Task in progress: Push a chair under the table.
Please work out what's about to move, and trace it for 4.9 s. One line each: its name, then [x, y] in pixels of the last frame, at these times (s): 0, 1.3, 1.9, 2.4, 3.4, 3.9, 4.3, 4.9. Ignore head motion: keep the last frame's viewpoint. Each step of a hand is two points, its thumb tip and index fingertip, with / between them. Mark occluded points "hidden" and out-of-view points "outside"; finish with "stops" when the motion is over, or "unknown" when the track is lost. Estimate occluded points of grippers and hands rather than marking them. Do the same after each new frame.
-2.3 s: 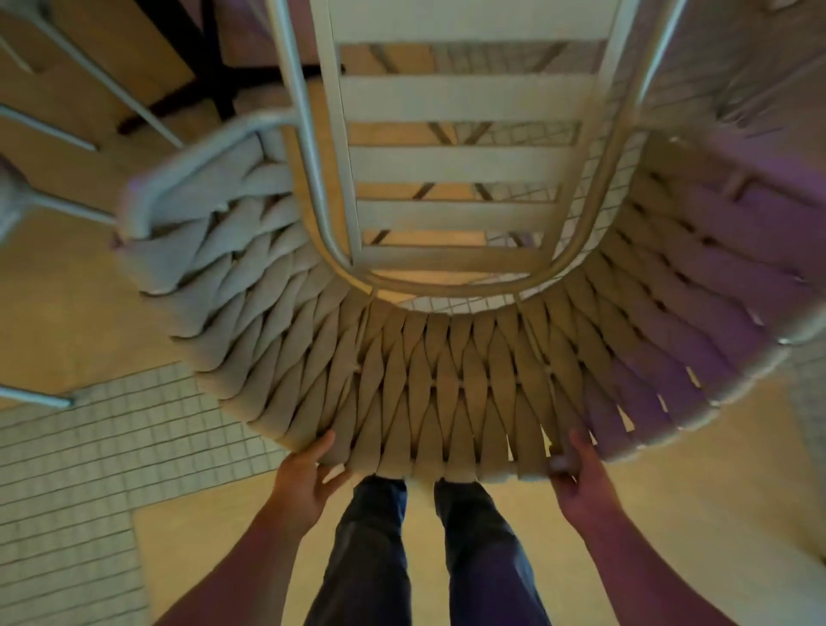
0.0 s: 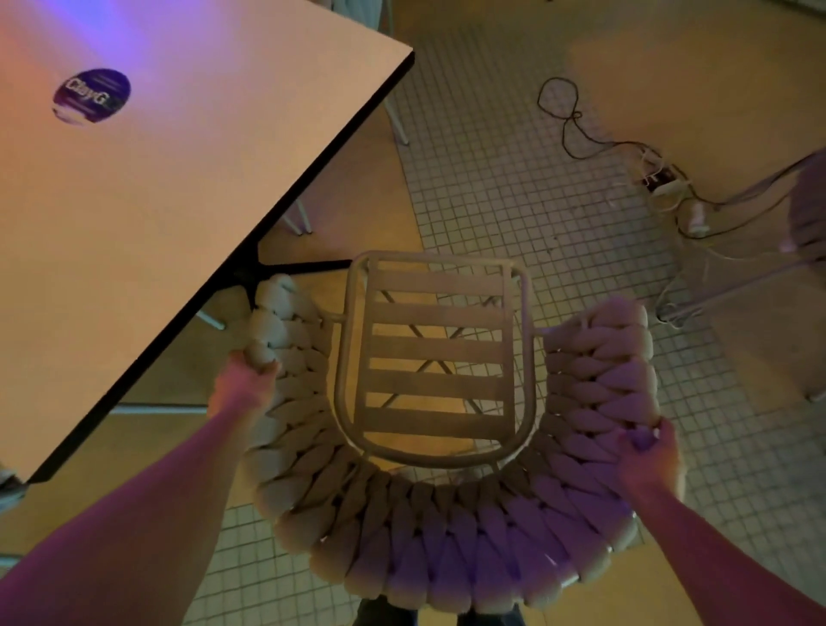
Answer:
woven chair with bare slatted seat: [436, 423] [426, 393] [427, 389] [427, 379] [434, 377] [434, 378] [417, 368] [417, 368]
left hand: [282, 362]/[250, 364] [292, 479]/[275, 518] [275, 474]/[256, 507] [268, 470]/[253, 497] [280, 462]/[263, 491] [285, 463]/[267, 493] [371, 315]/[341, 328] [588, 51]/[553, 67]
right hand: [619, 431]/[644, 424] [533, 251]/[534, 233] [499, 224]/[504, 217] [489, 215]/[497, 206] [495, 210]/[506, 200] [494, 208]/[505, 203] [528, 175]/[530, 184] outside

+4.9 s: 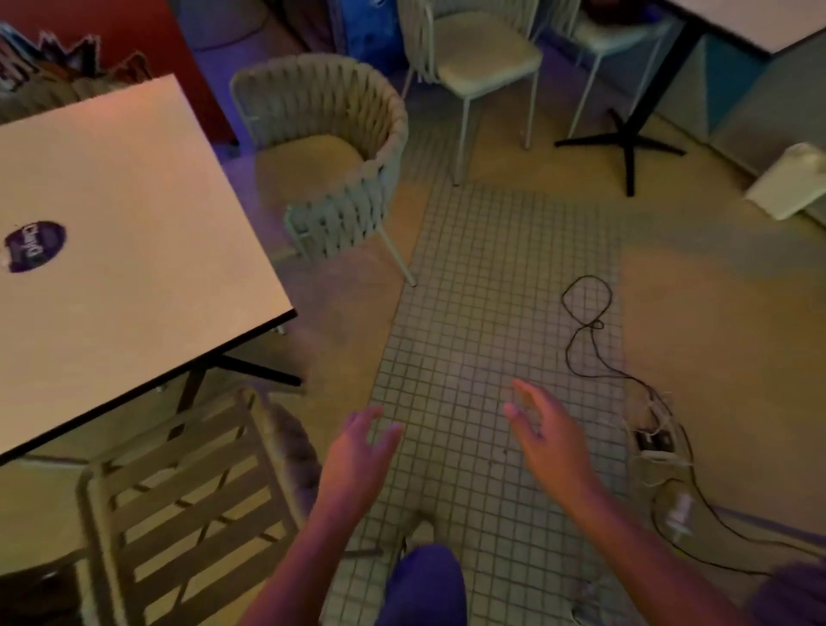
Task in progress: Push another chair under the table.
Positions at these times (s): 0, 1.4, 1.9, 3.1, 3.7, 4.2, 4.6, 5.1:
woven chair with seat cushion: [320, 168] [320, 168] [329, 146] [347, 164] [360, 184] [356, 182] [353, 179] [353, 174]
left hand: [395, 427]/[376, 409] [363, 92]/[346, 109] [348, 121]/[345, 138] [386, 179]/[398, 193] [410, 214]/[425, 224] [404, 218]/[420, 229] stops
right hand: [506, 404]/[510, 377] [411, 14]/[401, 11] [336, 42]/[322, 41] [314, 81]/[303, 80] [324, 97]/[313, 99] [317, 102]/[305, 102] stops

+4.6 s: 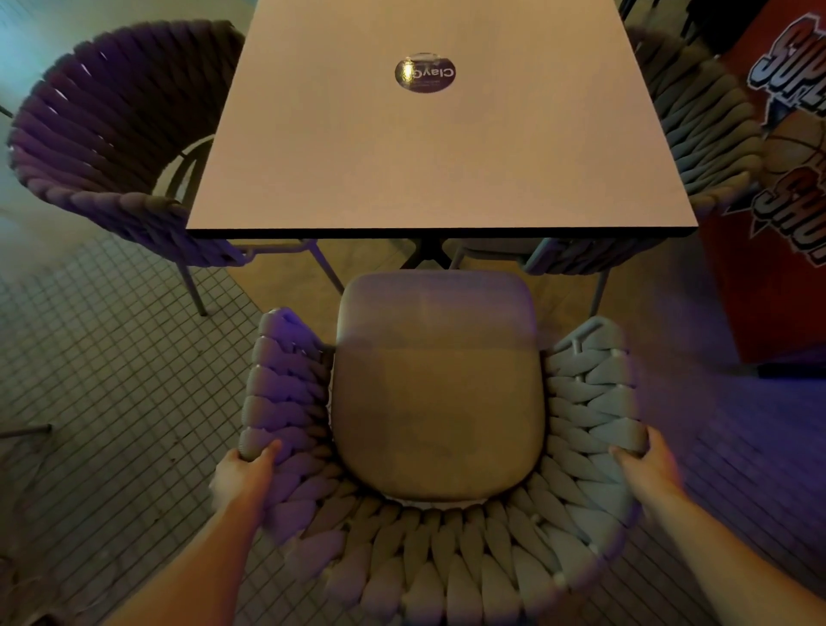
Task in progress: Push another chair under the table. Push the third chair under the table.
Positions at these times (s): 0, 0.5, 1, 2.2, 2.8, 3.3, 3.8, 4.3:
woven chair with seat cushion: [439, 432] [438, 433] [439, 435] [383, 434] [383, 434] hidden hidden hidden
left hand: [278, 438]/[262, 457] [282, 438]/[266, 454] [281, 438]/[266, 453] [75, 441]/[92, 437] outside outside outside outside
right hand: [610, 446]/[634, 428] [613, 445]/[632, 428] [612, 447]/[634, 436] [321, 370]/[337, 350] outside/[5, 239] outside outside outside

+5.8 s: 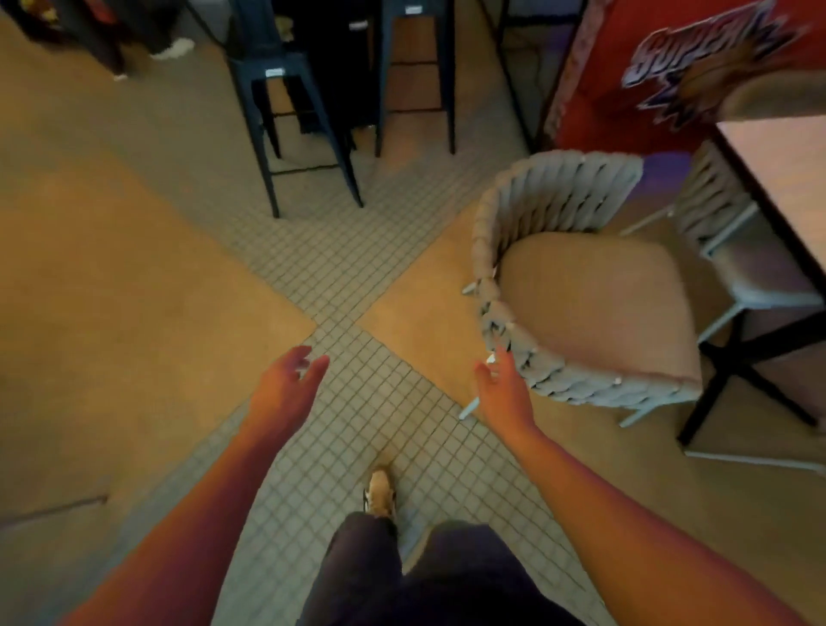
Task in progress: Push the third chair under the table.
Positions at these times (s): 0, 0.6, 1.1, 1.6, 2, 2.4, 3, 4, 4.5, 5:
woven chair with seat cushion: [574, 297] [574, 297] [557, 286] [547, 292] [545, 296] [550, 307] [579, 350] [603, 353] [594, 359] [602, 351]
left hand: [326, 358]/[313, 352] [464, 158]/[455, 160] [556, 158]/[552, 154] [593, 165]/[597, 158] [589, 170]/[572, 171] [586, 179]/[569, 175] [599, 214]/[579, 208] [622, 217]/[605, 210] stops
right hand: [478, 361]/[492, 344] [546, 239]/[562, 249] [608, 275]/[623, 296] [600, 346]/[626, 387] [575, 360]/[611, 391] [599, 383]/[634, 409] [678, 454]/[717, 476] [716, 460]/[754, 481] unknown

